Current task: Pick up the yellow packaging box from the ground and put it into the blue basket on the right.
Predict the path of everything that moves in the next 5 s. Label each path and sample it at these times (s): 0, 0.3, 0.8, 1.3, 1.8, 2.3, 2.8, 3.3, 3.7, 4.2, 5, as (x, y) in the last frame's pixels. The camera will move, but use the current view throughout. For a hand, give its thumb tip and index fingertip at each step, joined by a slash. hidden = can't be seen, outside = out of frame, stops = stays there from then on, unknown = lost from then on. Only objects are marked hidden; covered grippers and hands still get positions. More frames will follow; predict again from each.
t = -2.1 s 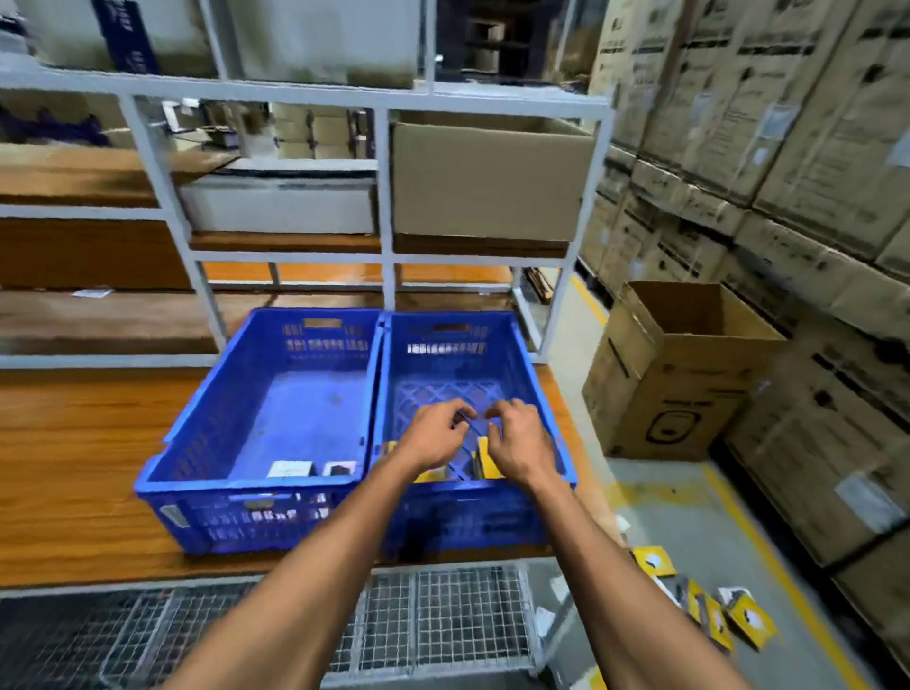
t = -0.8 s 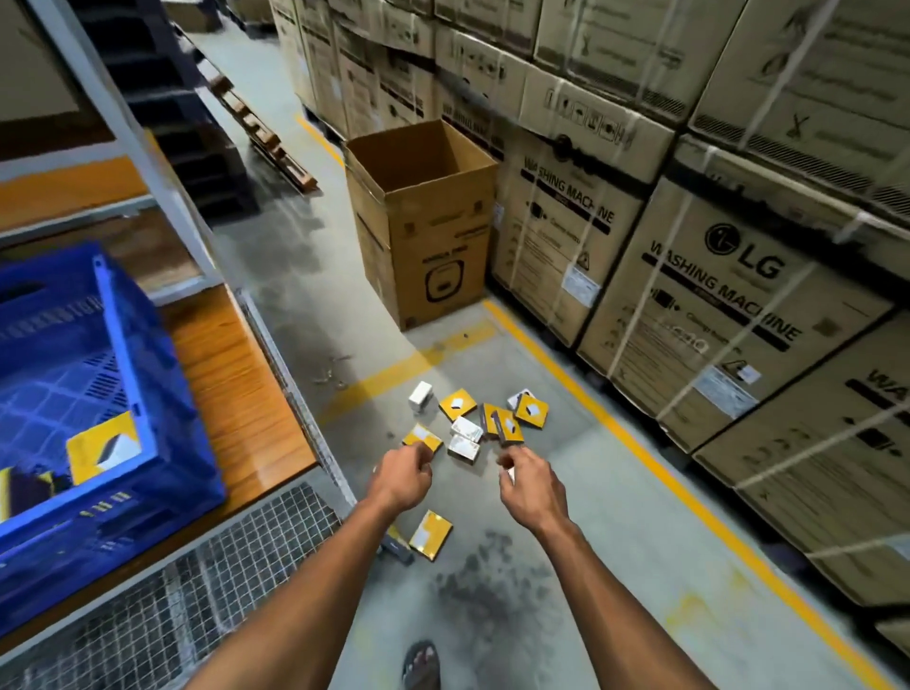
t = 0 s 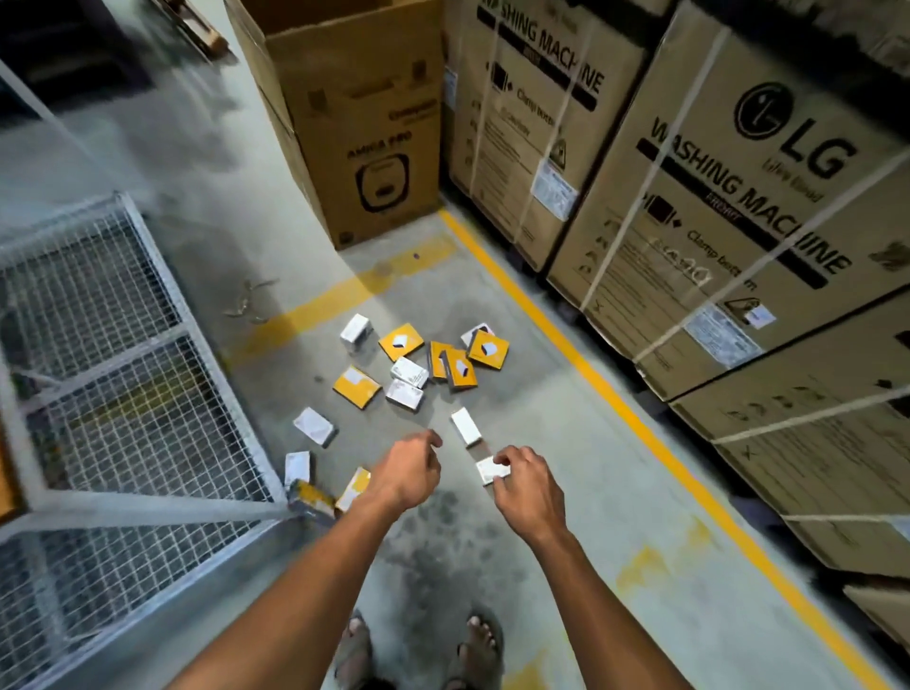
small white box with orange and black front: (466, 425) (466, 425) (466, 425) (475, 434) (481, 423) (461, 409) (437, 359) (234, 332) outside hidden hidden
small white box with pink accents: (491, 469) (491, 469) (491, 469) (489, 473) (495, 464) (508, 441) (536, 394) (461, 390) outside hidden hidden
left hand: (429, 457)/(438, 443) (464, 453)/(464, 437) (470, 454)/(464, 435) (480, 452)/(469, 415) (484, 429)/(470, 413) (446, 403)/(455, 407) (413, 351)/(433, 360) (161, 334)/(234, 322) outside unknown
right hand: (500, 475)/(497, 459) (509, 481)/(511, 464) (480, 481)/(501, 457) (481, 481)/(504, 450) (506, 446)/(499, 454) (538, 433)/(509, 433) (577, 371)/(527, 379) (507, 330)/(481, 314) outside/(270, 435) unknown

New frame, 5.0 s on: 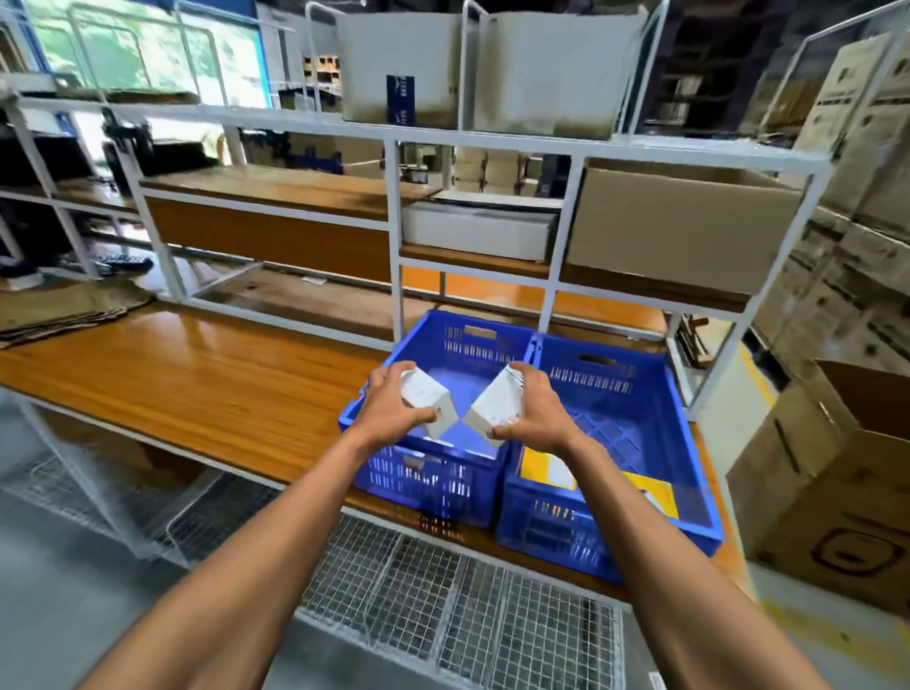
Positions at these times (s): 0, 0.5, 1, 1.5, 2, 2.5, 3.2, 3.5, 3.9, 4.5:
small white box with orange and black front: (428, 401) (426, 397) (431, 427) stops
small white box with pink accents: (496, 405) (458, 409) (467, 436) stops
left hand: (431, 418)/(413, 369) (433, 410)/(420, 359) (424, 435)/(435, 387) (435, 404)/(448, 395) (567, 493)/(591, 492) outside outside outside outside outside
right hand: (486, 436)/(511, 369) (467, 436)/(460, 372) (471, 409)/(463, 391) (485, 415)/(477, 405) (618, 506)/(616, 500) outside outside outside outside outside

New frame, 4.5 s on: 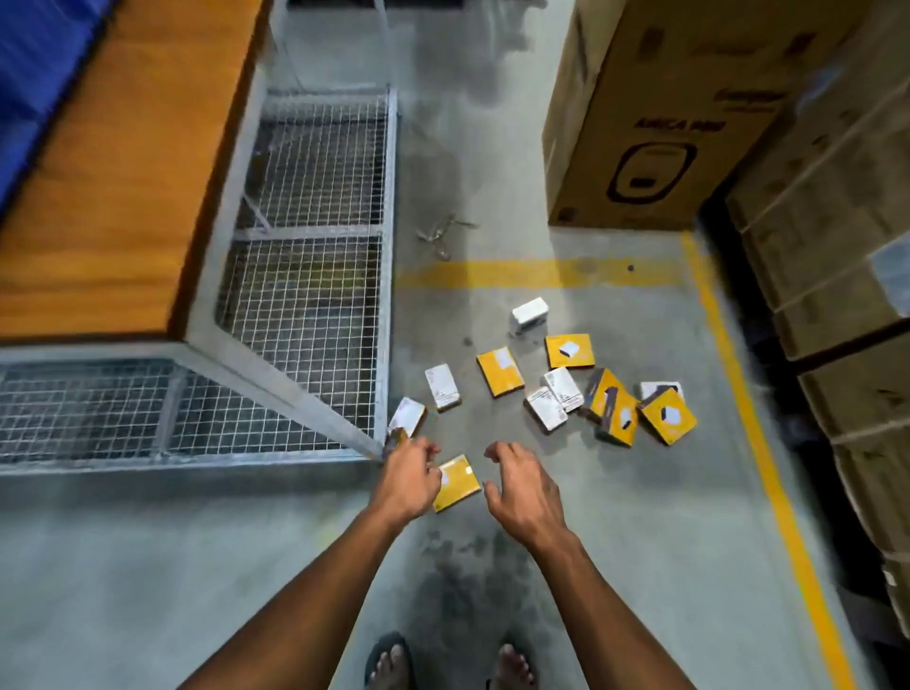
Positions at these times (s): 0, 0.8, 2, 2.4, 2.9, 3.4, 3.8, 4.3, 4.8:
yellow box with white label: (397, 440) (409, 463) (428, 422) (438, 420) (363, 263) outside hidden hidden hidden
yellow box with charger picture: (455, 482) (436, 492) (490, 446) (529, 456) (668, 301) hidden hidden hidden hidden
left hand: (432, 469)/(437, 454) (407, 467)/(407, 437) (421, 431)/(408, 434) (425, 447)/(411, 441) (322, 314)/(288, 304) unknown
right hand: (485, 478)/(487, 452) (443, 515)/(442, 461) (509, 445)/(486, 444) (553, 455)/(526, 449) (818, 233)/(661, 263) unknown

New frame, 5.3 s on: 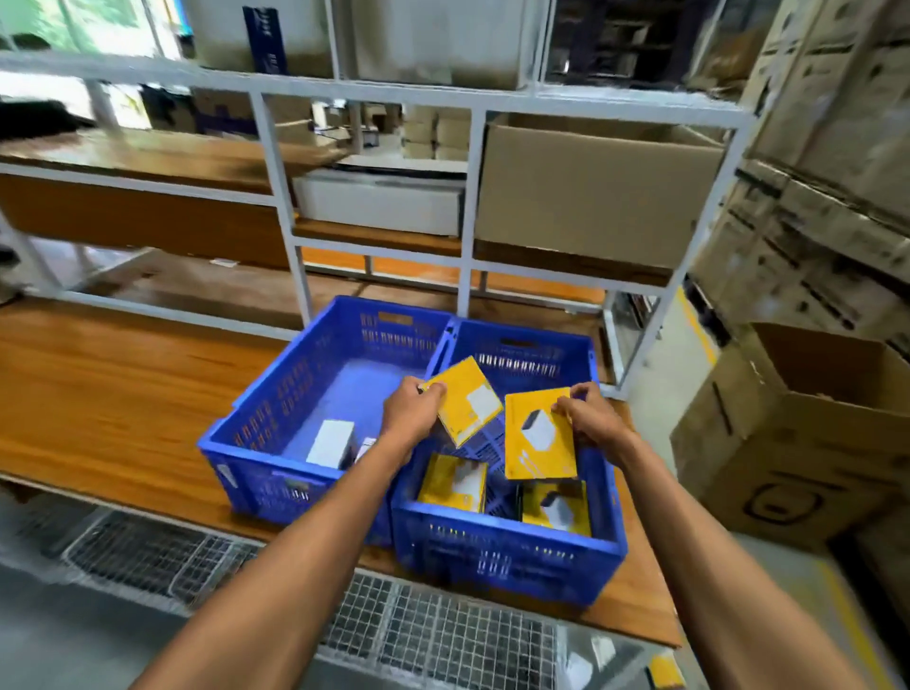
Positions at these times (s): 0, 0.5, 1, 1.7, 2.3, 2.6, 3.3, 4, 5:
yellow box with white label: (464, 400) (474, 447) (468, 480) (445, 458) stops
yellow box with charger picture: (540, 434) (555, 499) (549, 501) (549, 501) (549, 501) (549, 501) hidden hidden hidden
left hand: (441, 382)/(431, 395) (447, 431)/(432, 420) (467, 441)/(463, 421) (495, 468)/(483, 454) (754, 655)/(747, 633) outside outside outside outside
right hand: (555, 405)/(568, 402) (536, 481)/(546, 441) (517, 466)/(525, 447) (579, 519)/(574, 502) outside outside outside outside outside

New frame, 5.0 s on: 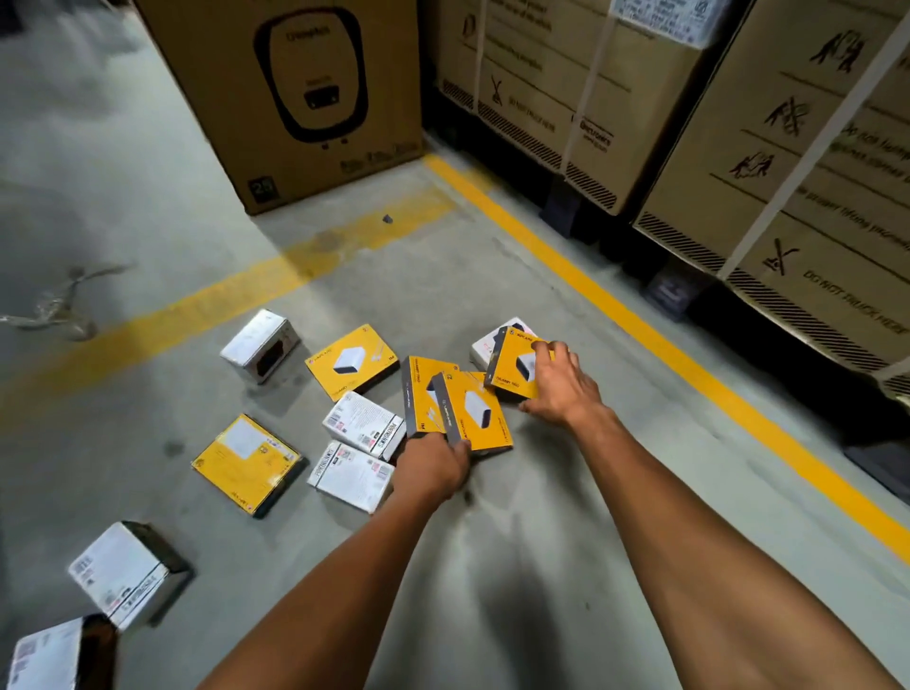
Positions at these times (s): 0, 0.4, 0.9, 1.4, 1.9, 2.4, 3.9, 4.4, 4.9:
yellow box with charger picture: (475, 413) (477, 412) (458, 395) (430, 346) (317, 307) hidden hidden hidden hidden
yellow box with charger picture and label: (518, 363) (507, 364) (506, 357) (491, 361) (503, 374) hidden hidden hidden hidden
left hand: (468, 436)/(449, 465) (473, 434)/(456, 445) (441, 382)/(427, 411) (406, 356)/(400, 385) (247, 322)/(251, 376) unknown
right hand: (519, 408)/(537, 349) (509, 416)/(525, 333) (496, 393)/(519, 319) (491, 334)/(494, 349) (554, 289)/(477, 323) unknown

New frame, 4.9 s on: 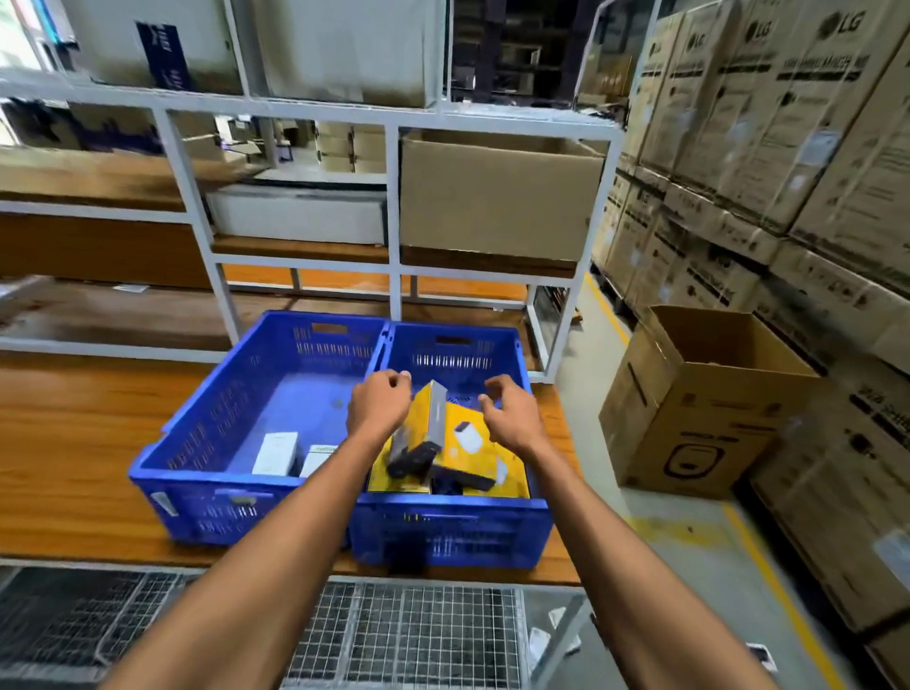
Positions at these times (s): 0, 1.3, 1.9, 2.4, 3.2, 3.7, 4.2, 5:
small white box with orange side: (666, 662) (666, 662) (666, 662) (666, 662) (666, 662) (669, 672) (663, 676) (659, 638)
small white box with printed label: (680, 643) (680, 643) (680, 643) (680, 643) (680, 643) (670, 639) (662, 635) (696, 646)
left hand: (404, 373)/(405, 399) (706, 502)/(713, 547) (857, 618)/(844, 637) (816, 590)/(805, 588) (705, 659)/(693, 642) (652, 673)/(663, 646) (645, 675)/(657, 651) (664, 651)/(641, 634)
right hand: (479, 397)/(487, 389) (744, 546)/(719, 543) outside (900, 627)/(890, 616) (728, 663)/(721, 651) (684, 667)/(666, 635) (666, 655)/(665, 634) (706, 644)/(692, 645)

